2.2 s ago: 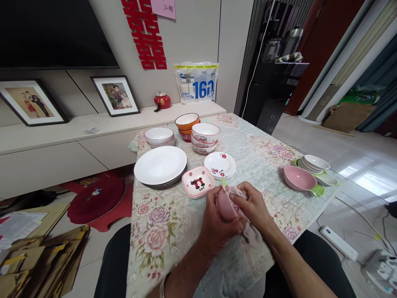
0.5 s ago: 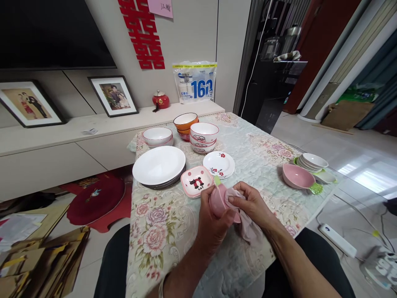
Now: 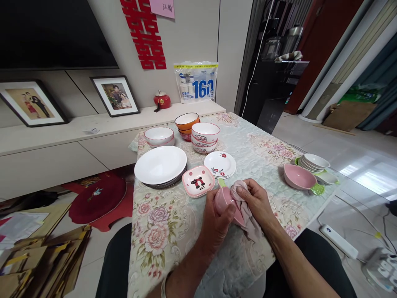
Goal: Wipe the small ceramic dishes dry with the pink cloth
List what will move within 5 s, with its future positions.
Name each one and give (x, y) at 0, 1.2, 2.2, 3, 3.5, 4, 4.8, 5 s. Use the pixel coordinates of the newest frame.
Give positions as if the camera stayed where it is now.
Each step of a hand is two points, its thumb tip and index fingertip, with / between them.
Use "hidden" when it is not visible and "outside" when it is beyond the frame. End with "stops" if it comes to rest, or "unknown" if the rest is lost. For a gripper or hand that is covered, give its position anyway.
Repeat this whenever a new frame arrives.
small pink ceramic bowl with green leaf handle: (226, 204) (229, 205) (234, 212) (232, 210) (226, 201) (239, 207) (230, 201) (224, 200)
pale pink cloth: (246, 210) (250, 215) (249, 214) (246, 213) (242, 213) (264, 219) (242, 190) (230, 196)
left hand: (235, 202)/(226, 192) (234, 203)/(228, 194) (240, 209)/(237, 204) (235, 203)/(235, 199) (231, 198)/(229, 195) (222, 190)/(232, 192) (227, 196)/(224, 204) (228, 197)/(225, 206)
right hand: (237, 187)/(239, 189) (234, 192)/(237, 193) (238, 187)/(237, 190) (237, 190)/(235, 192) (232, 219)/(230, 217) (253, 209)/(247, 202) (242, 190)/(233, 183) (236, 195)/(228, 188)

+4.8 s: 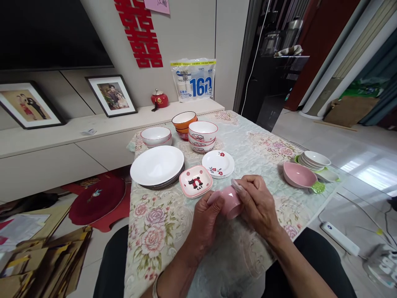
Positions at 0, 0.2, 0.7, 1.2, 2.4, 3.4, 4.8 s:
pale pink cloth: (239, 190) (228, 197) (231, 193) (228, 191) (235, 205) (244, 210) (238, 200)
left hand: (224, 197)/(221, 205) (225, 198)/(222, 207) (229, 201)/(226, 208) (224, 198)/(225, 195) (218, 200)/(224, 205) (222, 199)/(225, 210) (220, 195)/(222, 204)

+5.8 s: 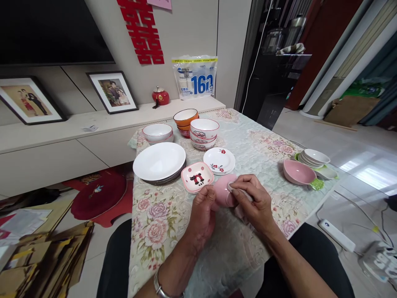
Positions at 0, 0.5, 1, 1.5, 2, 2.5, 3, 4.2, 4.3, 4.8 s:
small pink ceramic bowl with green leaf handle: (225, 191) (226, 195) (229, 194) (226, 193) (228, 190) (230, 192) stops
pale pink cloth: (239, 204) (242, 208) (243, 206) (232, 196) (237, 196) (246, 203) (246, 203) (248, 205) (245, 203) (240, 197)
left hand: (218, 188)/(218, 194) (220, 187)/(222, 188) (225, 192)/(227, 188) (222, 189)/(225, 191) (228, 195)/(226, 193) (230, 196)/(228, 195) (229, 197)/(230, 194) (227, 195)/(229, 196) stops
right hand: (236, 188)/(231, 185) (237, 184)/(233, 185) (241, 181)/(237, 182) (234, 194)/(226, 192) (238, 191)/(232, 188) (243, 185)/(239, 184) (242, 186)/(238, 185) (242, 185)/(239, 184) (241, 188)/(237, 186) (240, 189)/(236, 186)

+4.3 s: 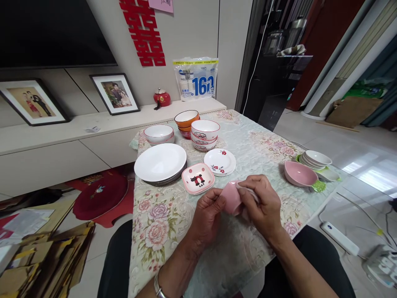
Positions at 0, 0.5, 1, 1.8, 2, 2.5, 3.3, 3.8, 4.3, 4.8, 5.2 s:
small pink ceramic bowl with green leaf handle: (231, 198) (230, 196) (230, 201) (230, 196) (227, 192) (232, 200) (231, 195) (222, 190) stops
pale pink cloth: (246, 204) (240, 198) (239, 196) (247, 206) (234, 200) (243, 200) (251, 212) (238, 198) (234, 208) (234, 215) (234, 217)
left hand: (228, 197)/(230, 199) (227, 195)/(229, 198) (234, 202)/(232, 207) (227, 196)/(227, 198) (226, 195)/(226, 197) (233, 202)/(233, 208) (222, 193)/(224, 184) (218, 189)/(220, 180) (218, 189)/(220, 180) (222, 190)/(222, 182) (222, 191)/(222, 183)
right hand: (241, 189)/(238, 187) (240, 190)/(237, 187) (241, 193)/(235, 190) (241, 186)/(238, 186) (235, 195)/(231, 194) (242, 194)/(238, 194) (246, 178)/(242, 179) (238, 194)/(233, 187) (235, 196)/(226, 192) stops

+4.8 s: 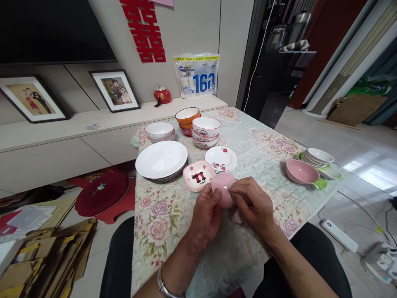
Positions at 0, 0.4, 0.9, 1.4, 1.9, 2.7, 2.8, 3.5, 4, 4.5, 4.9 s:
pale pink cloth: (236, 212) (236, 214) (238, 213) (238, 205) (238, 201) (240, 198) (240, 201) (237, 204) (237, 205) (233, 200) (231, 198)
right hand: (237, 191)/(229, 193) (237, 193)/(229, 192) (238, 192)/(230, 192) (237, 193)/(230, 188) (233, 189)/(233, 185) (240, 186)/(236, 186) (238, 189)/(234, 190) (238, 192)/(233, 193) (239, 190)/(233, 191) (237, 190)/(231, 191) (235, 191)/(230, 193)

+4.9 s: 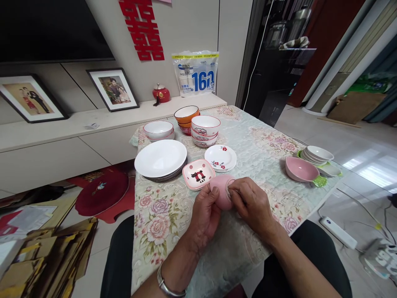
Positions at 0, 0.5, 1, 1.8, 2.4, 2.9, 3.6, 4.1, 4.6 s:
small pink ceramic bowl with green leaf handle: (222, 190) (222, 191) (222, 190) (226, 192) (227, 191) (225, 189) (231, 190) (225, 184) (228, 185)
pale pink cloth: (231, 196) (231, 196) (231, 195) (247, 203) (252, 209) (245, 205) (250, 206) stops
left hand: (223, 185)/(225, 180) (223, 185)/(224, 180) (222, 186)/(224, 180) (223, 187)/(222, 183) (218, 184)/(218, 179) (217, 184)/(217, 178) (223, 187)/(223, 177) (213, 182)/(213, 172) (216, 184)/(216, 173)
right hand: (234, 189)/(229, 191) (234, 187)/(230, 190) (233, 189)/(230, 192) (246, 179)/(243, 179) (246, 182)/(239, 186) (245, 180)/(241, 182) (248, 175)/(244, 178) (256, 174)/(251, 171) (252, 178)/(243, 183)

